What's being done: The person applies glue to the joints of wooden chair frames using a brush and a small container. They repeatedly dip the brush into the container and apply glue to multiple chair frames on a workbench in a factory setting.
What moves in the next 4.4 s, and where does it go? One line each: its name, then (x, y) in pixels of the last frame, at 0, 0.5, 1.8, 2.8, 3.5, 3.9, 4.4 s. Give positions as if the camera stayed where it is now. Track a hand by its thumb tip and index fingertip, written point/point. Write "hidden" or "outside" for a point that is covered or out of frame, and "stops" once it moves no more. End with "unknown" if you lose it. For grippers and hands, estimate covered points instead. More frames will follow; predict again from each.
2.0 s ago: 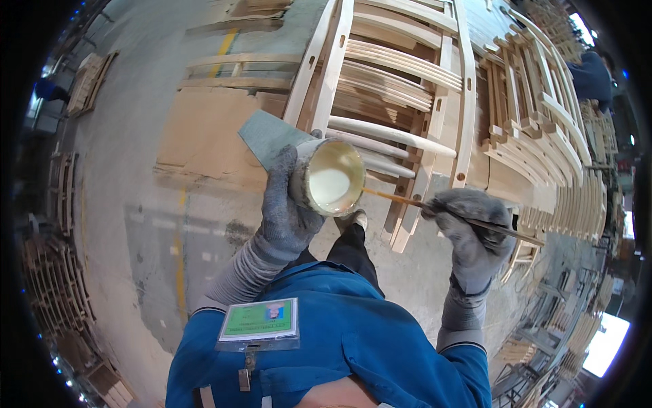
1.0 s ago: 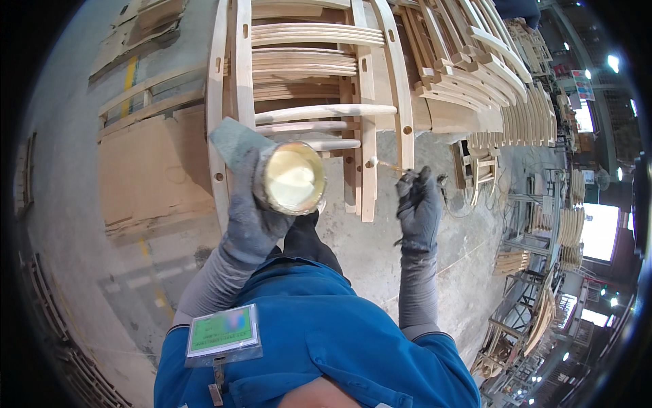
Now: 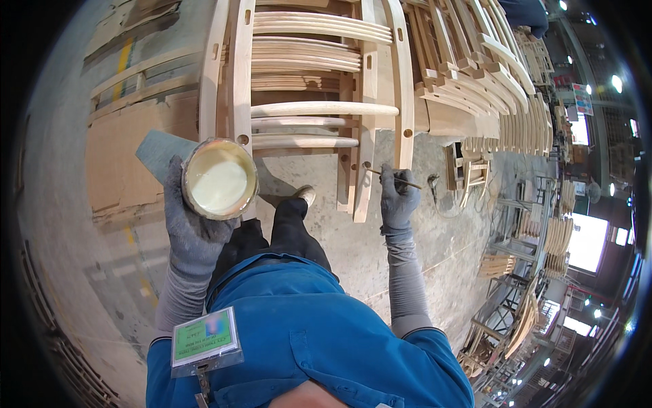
small glue cup with flat metal blade: (219, 180) (199, 194) (166, 244) (135, 266) (152, 249) (189, 224) (179, 216)
thin wooden glue brush: (393, 178) (399, 174) (224, 169) (200, 174) (204, 246) (236, 177) (236, 23)
left hand: (170, 171)/(206, 147) (151, 192)/(185, 162) (138, 243)/(144, 220) (135, 277)/(118, 256) (167, 258)/(120, 243) (200, 243)/(154, 219) (143, 232)/(160, 192)
right hand: (387, 169)/(388, 175) (389, 164)/(389, 170) (235, 149)/(226, 150) (196, 177)/(206, 168) (206, 256)/(191, 240) (252, 154)/(245, 154) outside/(252, 3)

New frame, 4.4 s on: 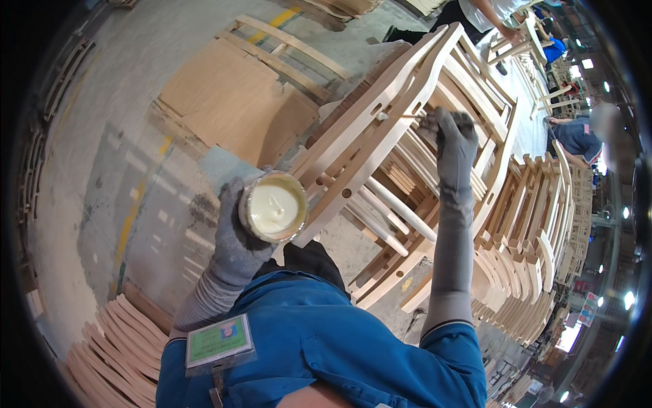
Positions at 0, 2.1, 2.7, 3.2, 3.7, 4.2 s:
small glue cup with flat metal blade: (273, 207) (351, 228) (363, 214) (317, 189) (308, 183) (290, 175)
thin wooden glue brush: (418, 116) (428, 248) (491, 221) (480, 194) (466, 201) (460, 210)
left hand: (234, 188)/(271, 174) (340, 243)/(340, 188) (336, 177)/(371, 185) (294, 174)/(311, 162) (277, 160)/(303, 152) (253, 147)/(290, 145)
right hand: (443, 112)/(437, 112) (449, 253)/(446, 247) (499, 218)/(497, 222) (473, 191)/(478, 192) (466, 195)/(470, 195) (461, 208)/(468, 210)

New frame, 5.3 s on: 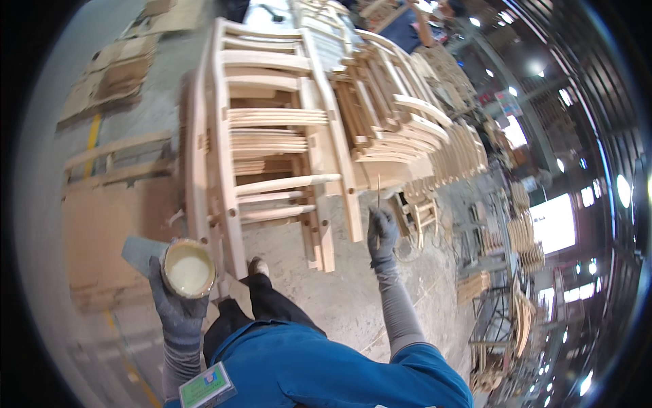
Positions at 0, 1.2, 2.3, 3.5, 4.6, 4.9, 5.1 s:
small glue cup with flat metal blade: (188, 268) (402, 267) (415, 247) (443, 271) (441, 271) (444, 277) (436, 271)
left hand: (152, 265)/(174, 244) (408, 271)/(396, 249) (418, 255)/(417, 229) (446, 272)/(443, 256) (431, 261)/(446, 254) (441, 273)/(446, 258) (425, 261)/(440, 255)
right hand: (372, 218)/(371, 206) (392, 324)/(389, 325) (382, 328)/(381, 328) (377, 343)/(376, 344) (379, 299)/(377, 298) stops

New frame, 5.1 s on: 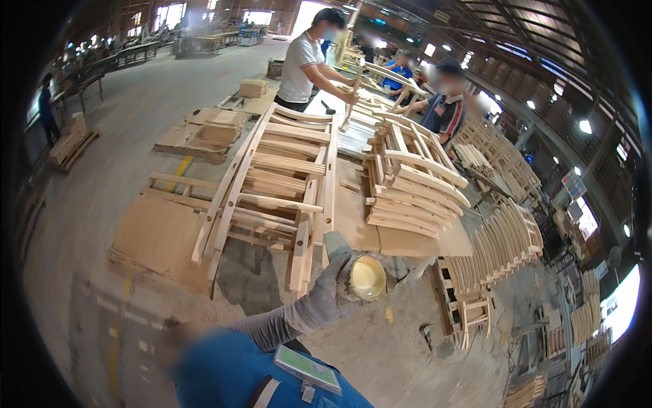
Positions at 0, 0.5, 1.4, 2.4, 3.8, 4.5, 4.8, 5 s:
small glue cup with flat metal blade: (364, 277) (366, 282) (397, 268) (417, 179) (390, 147) (383, 149) stops
left hand: (343, 255)/(368, 257) (350, 257)/(372, 260) (384, 248)/(402, 251) (406, 167)/(418, 170) (392, 144)/(382, 138) (378, 145)/(378, 139) stops
right hand: (356, 360)/(357, 360) (359, 362)/(359, 363) (376, 365)/(377, 365) (462, 299)/(464, 299) (465, 202)/(463, 199) stops

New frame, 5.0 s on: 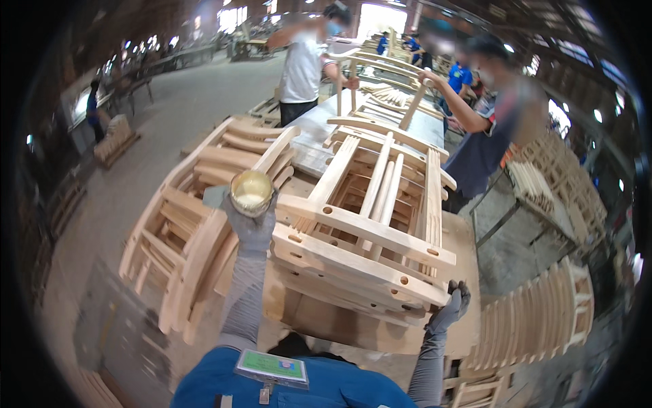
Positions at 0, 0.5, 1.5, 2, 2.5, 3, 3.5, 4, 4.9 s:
small glue cup with flat metal blade: (252, 193) (268, 193) (269, 197) (250, 193) (249, 193) (251, 194) stops
left hand: (228, 191)/(243, 176) (247, 198)/(258, 182) (280, 205)/(252, 193) (229, 187)/(245, 175) (224, 192)/(239, 177) (225, 197)/(238, 180) (225, 197)/(241, 181) stops

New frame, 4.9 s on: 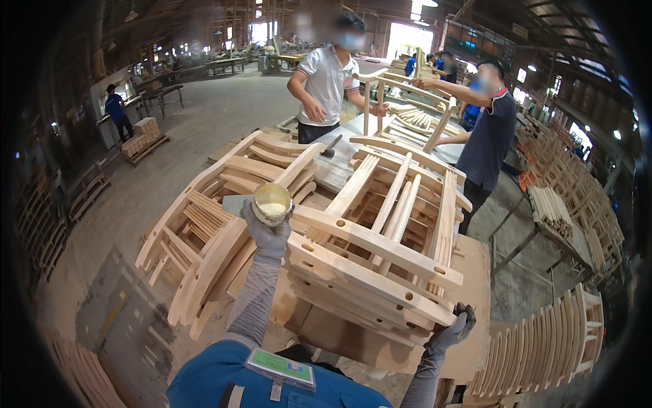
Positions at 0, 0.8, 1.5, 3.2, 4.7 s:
small glue cup with flat metal blade: (272, 203) (260, 207) (275, 204) (257, 207) (262, 206)
left hand: (244, 203)/(262, 190) (234, 215)/(248, 196) (247, 210)/(256, 194) (231, 213)/(244, 196) (240, 207)/(248, 194)

